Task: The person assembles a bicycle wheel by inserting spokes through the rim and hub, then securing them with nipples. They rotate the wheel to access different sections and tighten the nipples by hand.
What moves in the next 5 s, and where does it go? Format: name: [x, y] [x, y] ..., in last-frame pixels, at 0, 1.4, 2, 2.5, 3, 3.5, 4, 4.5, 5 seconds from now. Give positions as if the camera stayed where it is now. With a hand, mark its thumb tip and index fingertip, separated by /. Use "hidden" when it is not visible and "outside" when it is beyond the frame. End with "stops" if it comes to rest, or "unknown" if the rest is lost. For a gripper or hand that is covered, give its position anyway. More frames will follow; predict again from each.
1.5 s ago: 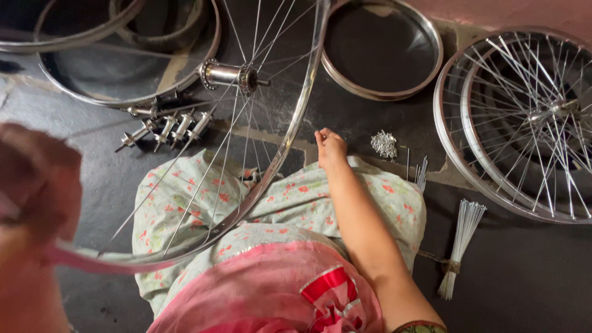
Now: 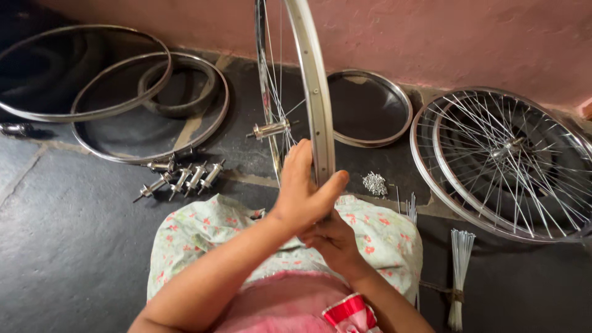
left hand: [335, 175]/[328, 158] [318, 161]/[321, 169] [330, 161]/[336, 163] [331, 161]/[338, 160] [329, 163]/[337, 161] [328, 163]/[335, 162] [328, 165]/[337, 163] [320, 171]/[328, 172] [313, 171]/[323, 173]
right hand: [306, 236]/[303, 233] [311, 233]/[309, 231] [370, 187]/[370, 179] [347, 168]/[344, 158] [339, 168]/[339, 161] [335, 174]/[333, 169] [344, 185]/[346, 171] [320, 225]/[345, 207] [315, 227]/[332, 209]

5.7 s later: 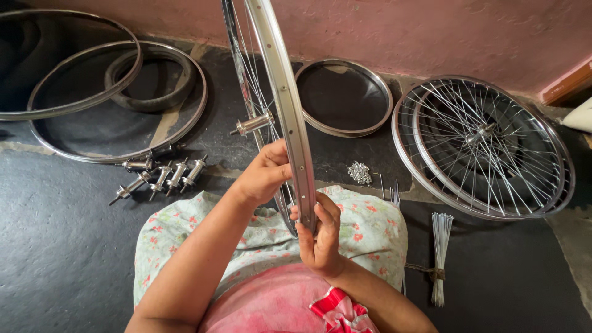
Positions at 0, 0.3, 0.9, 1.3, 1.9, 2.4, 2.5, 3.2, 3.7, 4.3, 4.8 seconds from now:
partly laced silver bicycle wheel: [268, 119] [265, 119] [263, 118] [259, 117] [245, 104] [231, 104] [233, 105] [249, 99] [246, 107] [267, 112] [271, 103]
left hand: [295, 167]/[303, 158] [293, 164]/[303, 161] [289, 161]/[298, 162] [287, 162]/[296, 161] [272, 161]/[258, 121] [180, 177]/[169, 131] [179, 182]/[168, 135] [185, 152]/[182, 105] [200, 181]/[202, 138] [220, 201]/[230, 163] [223, 195]/[225, 157]
right hand: [302, 223]/[318, 205] [300, 223]/[316, 204] [296, 223]/[311, 204] [293, 222]/[309, 203] [258, 213]/[269, 186] [289, 197]/[285, 185] [287, 191]/[283, 179] [253, 163]/[247, 159] [249, 122]/[231, 100] [275, 106]/[286, 113] [284, 95]/[278, 89]

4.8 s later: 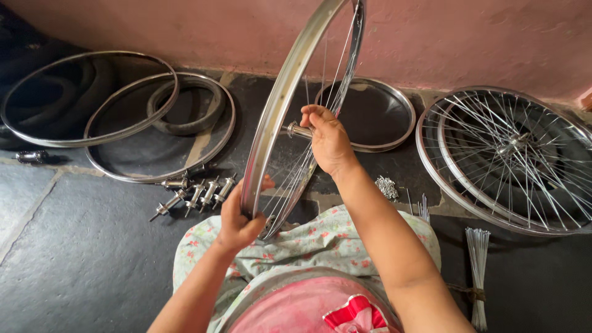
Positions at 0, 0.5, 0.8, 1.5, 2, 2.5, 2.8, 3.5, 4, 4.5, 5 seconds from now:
partly laced silver bicycle wheel: [301, 128] [302, 129] [294, 134] [296, 123] [295, 119] [295, 121] [298, 121] [314, 142] [319, 142] [313, 142] [309, 140]
left hand: [257, 216]/[259, 179] [282, 174]/[262, 129] [274, 176]/[283, 147] [275, 214]/[282, 181] [269, 213]/[267, 199] [268, 212]/[266, 197] [292, 204]/[298, 171] [335, 207]/[356, 193] [343, 193]/[345, 186] [345, 192]/[346, 196] [345, 189]/[350, 191]
right hand: [312, 119]/[307, 113] [298, 134]/[295, 130] [316, 142]/[312, 127] [380, 190]/[388, 177] [388, 174]/[391, 176] [384, 170]/[385, 169] [355, 191]/[353, 189] [327, 264]/[327, 258] [330, 265]/[329, 261] [329, 266]/[327, 262] [331, 258]/[329, 253]

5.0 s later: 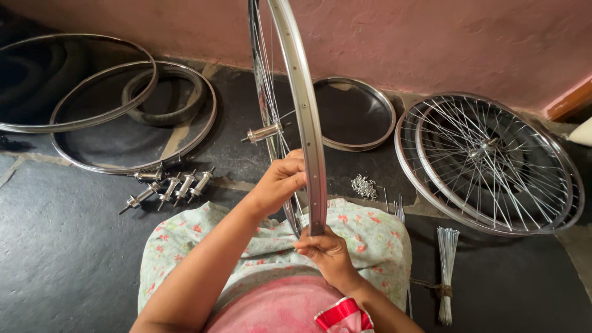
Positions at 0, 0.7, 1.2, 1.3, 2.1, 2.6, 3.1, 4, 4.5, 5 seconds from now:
partly laced silver bicycle wheel: [279, 129] [285, 132] [265, 134] [260, 136] [243, 159] [245, 159] [245, 161] [246, 164] [246, 164] [239, 158]
left hand: [311, 178]/[317, 181] [291, 191]/[287, 166] [206, 216]/[210, 178] [175, 240]/[178, 201] [103, 321]/[70, 318] [99, 324]/[69, 319] [92, 331]/[60, 324] [91, 328]/[63, 318] [74, 320]/[47, 308] [71, 323]/[47, 310]
right hand: [299, 251]/[297, 245] [275, 273]/[272, 269] [315, 216]/[313, 215] [320, 196]/[321, 198] [325, 148]/[331, 143] [325, 149]/[331, 143] [327, 149]/[333, 141] [351, 113]/[353, 111] [349, 109]/[352, 108] [363, 78]/[364, 81]

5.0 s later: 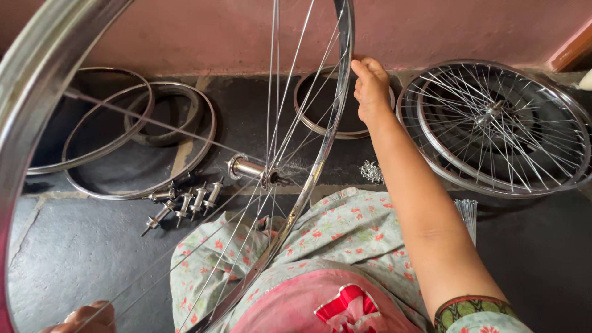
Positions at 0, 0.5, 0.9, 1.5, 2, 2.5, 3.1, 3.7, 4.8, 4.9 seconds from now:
partly laced silver bicycle wheel: [242, 167] [247, 170] [250, 171] [252, 171] [252, 169] [253, 168] [249, 154] [238, 131] [271, 129] [271, 134]
right hand: [354, 63]/[356, 66] [345, 124]/[347, 120] [313, 196]/[311, 192] [308, 199]/[309, 196] [305, 199]/[308, 195] [306, 197]/[309, 194] [324, 181]/[324, 183] [323, 180]/[320, 174] [308, 239]/[304, 238] [303, 245]/[298, 243]

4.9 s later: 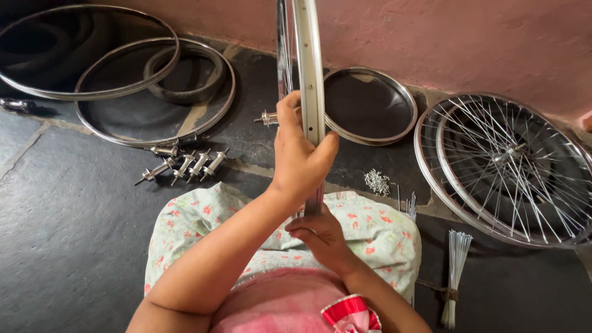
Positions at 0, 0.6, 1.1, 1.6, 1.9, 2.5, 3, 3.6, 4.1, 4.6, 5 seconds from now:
partly laced silver bicycle wheel: [294, 117] [296, 115] [296, 116] [292, 116] [294, 116] [287, 119] [288, 119] [298, 116] [278, 116] [270, 119] [242, 125]
left hand: [326, 131]/[303, 92] [320, 156]/[320, 153] [320, 172]/[324, 175] [318, 166]/[325, 168] [321, 168]/[325, 168] [314, 173]/[317, 171] [313, 175]/[318, 173] [313, 158]/[316, 152] [259, 171]/[257, 135] [186, 240]/[181, 199] [93, 249]/[68, 225]
right hand: [295, 232]/[291, 229] [308, 237]/[303, 230] [308, 238]/[303, 234] [305, 235]/[301, 229] [307, 236]/[304, 230] [301, 233]/[298, 228] [302, 236]/[298, 231] [305, 227]/[300, 222] [293, 223]/[289, 222] [322, 172]/[320, 177] [314, 162]/[309, 168]

